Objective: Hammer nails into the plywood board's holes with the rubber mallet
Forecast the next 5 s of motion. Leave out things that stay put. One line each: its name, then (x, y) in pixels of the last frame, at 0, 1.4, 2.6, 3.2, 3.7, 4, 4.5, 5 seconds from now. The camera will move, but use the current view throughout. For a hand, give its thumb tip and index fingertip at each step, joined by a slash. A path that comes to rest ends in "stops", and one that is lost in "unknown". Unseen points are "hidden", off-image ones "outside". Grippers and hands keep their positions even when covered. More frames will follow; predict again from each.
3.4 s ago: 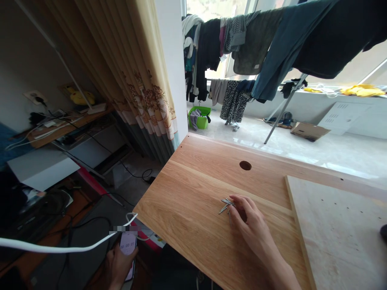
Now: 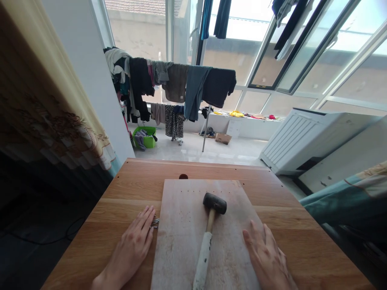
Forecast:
plywood board: (206, 230) (186, 222) stops
black rubber mallet: (208, 231) (213, 223) (247, 223) (247, 222) (239, 219) (241, 221) (240, 217) (232, 213)
bunch of steel nails: (155, 222) (126, 221) (123, 220) stops
steel nail: hidden hidden (181, 191) (212, 187) stops
left hand: (150, 230)/(157, 210) (122, 214)/(124, 214) (181, 195)/(183, 194) (212, 189)/(217, 188) (213, 187)/(217, 187) (213, 188)/(217, 188) (215, 189)/(218, 189) (214, 188)/(214, 178)
right hand: (248, 234)/(253, 224) (208, 216)/(210, 225) (244, 211)/(244, 218) (242, 211)/(242, 219) (233, 210)/(233, 211) (233, 215)/(232, 209) (233, 216)/(234, 202) (229, 211)/(231, 195)

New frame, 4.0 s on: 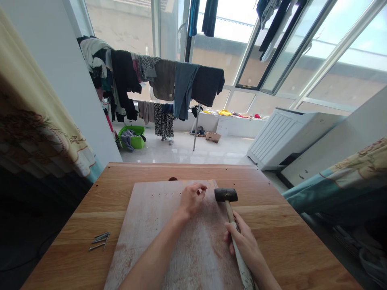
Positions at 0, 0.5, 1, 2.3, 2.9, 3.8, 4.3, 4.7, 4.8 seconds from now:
black rubber mallet: (233, 224) (231, 220) (224, 217) (230, 221) (230, 221) (228, 221) (229, 222) (229, 219) (227, 217)
left hand: (204, 191)/(208, 191) (206, 192)/(209, 192) (205, 192)/(204, 180) (136, 208)/(145, 205) (103, 239)/(100, 250) (191, 203)/(195, 195) (196, 191)/(199, 191) (197, 193)/(199, 192) (196, 193)/(199, 189)
right hand: (225, 220)/(224, 212) (225, 222)/(226, 205) (221, 216)/(222, 198) (223, 222)/(228, 208) (223, 222)/(227, 210) (223, 222)/(227, 207) (223, 222)/(227, 207) (222, 220)/(227, 205) (220, 218)/(223, 202)

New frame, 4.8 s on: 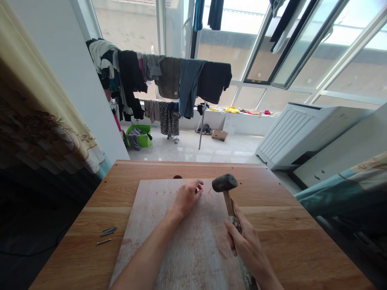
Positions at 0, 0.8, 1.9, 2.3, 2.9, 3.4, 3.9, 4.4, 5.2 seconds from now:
black rubber mallet: (232, 217) (217, 214) (230, 220) (230, 219) (230, 219) (231, 220) (230, 220) (230, 219) (209, 214)
steel nail: hidden hidden hidden hidden (114, 238) (159, 201) (192, 188) stops
left hand: (201, 191)/(204, 188) (198, 192)/(202, 182) (152, 200)/(161, 197) (101, 238)/(112, 231) (109, 238)/(113, 241) (158, 202)/(162, 195) (192, 188)/(195, 188) (193, 191)/(195, 192) (191, 192)/(194, 183)
right hand: (225, 217)/(228, 201) (214, 217)/(214, 196) (224, 217)/(231, 205) (223, 219)/(230, 206) (224, 219)/(231, 206) (224, 218)/(231, 205) (224, 217)/(230, 204) (221, 217)/(221, 210) (202, 211)/(201, 202)

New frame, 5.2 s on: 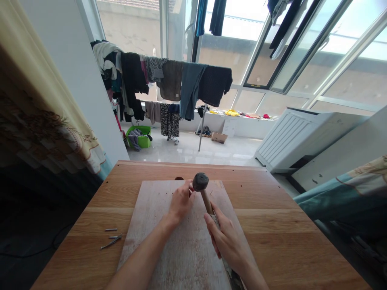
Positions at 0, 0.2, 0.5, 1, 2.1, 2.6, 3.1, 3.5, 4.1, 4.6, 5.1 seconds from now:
black rubber mallet: (211, 215) (210, 216) (210, 216) (215, 217) (232, 219) (232, 219) (233, 220) (233, 220) (231, 222) (203, 216) (201, 216)
steel nail: hidden hidden hidden hidden hidden (122, 237) (187, 191) stops
left hand: (193, 193)/(196, 185) (190, 194)/(196, 184) (191, 194)/(196, 185) (193, 193)/(196, 184) (109, 246)/(118, 234) (116, 238)/(123, 242) (186, 190)/(187, 192) (187, 191)/(188, 192) (186, 192)/(188, 193) (184, 194)/(187, 194) (184, 194)/(187, 195)
right hand: (205, 212)/(203, 203) (204, 213)/(202, 204) (205, 214)/(203, 205) (209, 215)/(207, 207) (225, 216)/(226, 225) (226, 216)/(227, 225) (226, 216)/(226, 225) (225, 216)/(225, 225) (223, 221)/(220, 221) (197, 216)/(196, 205) (194, 213)/(193, 207)

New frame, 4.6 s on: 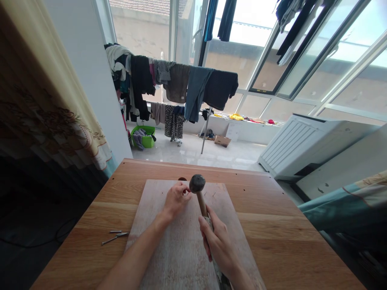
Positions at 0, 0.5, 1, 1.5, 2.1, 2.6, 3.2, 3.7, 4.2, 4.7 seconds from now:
black rubber mallet: (206, 217) (204, 217) (211, 219) (236, 223) stops
steel nail: hidden hidden hidden hidden hidden (139, 213) (138, 205) (171, 193) (182, 191) (183, 192)
left hand: (187, 194)/(190, 195) (186, 195)/(190, 196) (188, 195)/(190, 195) (169, 194)/(173, 192) (118, 237)/(125, 239) (133, 219)/(138, 221) (136, 208)/(142, 210) (170, 195)/(173, 194) (182, 190)/(184, 190) (182, 192)/(186, 193)
right hand: (200, 216)/(199, 206) (197, 214)/(196, 207) (205, 216)/(202, 211) (231, 220)/(231, 230) (229, 220)/(231, 225) (229, 221)/(230, 225) (230, 220)/(229, 224) (229, 222)/(229, 225) (229, 222)/(229, 220) (229, 221)/(228, 217)

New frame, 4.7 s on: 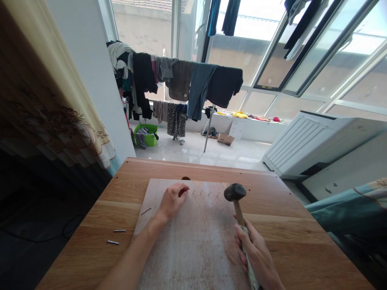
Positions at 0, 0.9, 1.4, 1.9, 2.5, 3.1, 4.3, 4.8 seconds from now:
black rubber mallet: (242, 224) (201, 217) (232, 223) (242, 226) (242, 227) (242, 228) (192, 217) (224, 229)
steel nail: (146, 211) (146, 211) (146, 211) (147, 211) (178, 189) stops
left hand: (186, 191)/(189, 192) (182, 194)/(188, 188) (181, 195)/(182, 188) (141, 212)/(150, 211) (178, 189)/(181, 188) (179, 192)/(182, 191) (175, 195)/(180, 187) (145, 201)/(152, 194)
right hand: (235, 222)/(233, 217) (194, 216)/(193, 213) (227, 223)/(222, 214) (236, 225)/(237, 237) (235, 225)/(235, 237) (235, 226)/(235, 238) (184, 215)/(183, 215) (220, 233)/(216, 229)

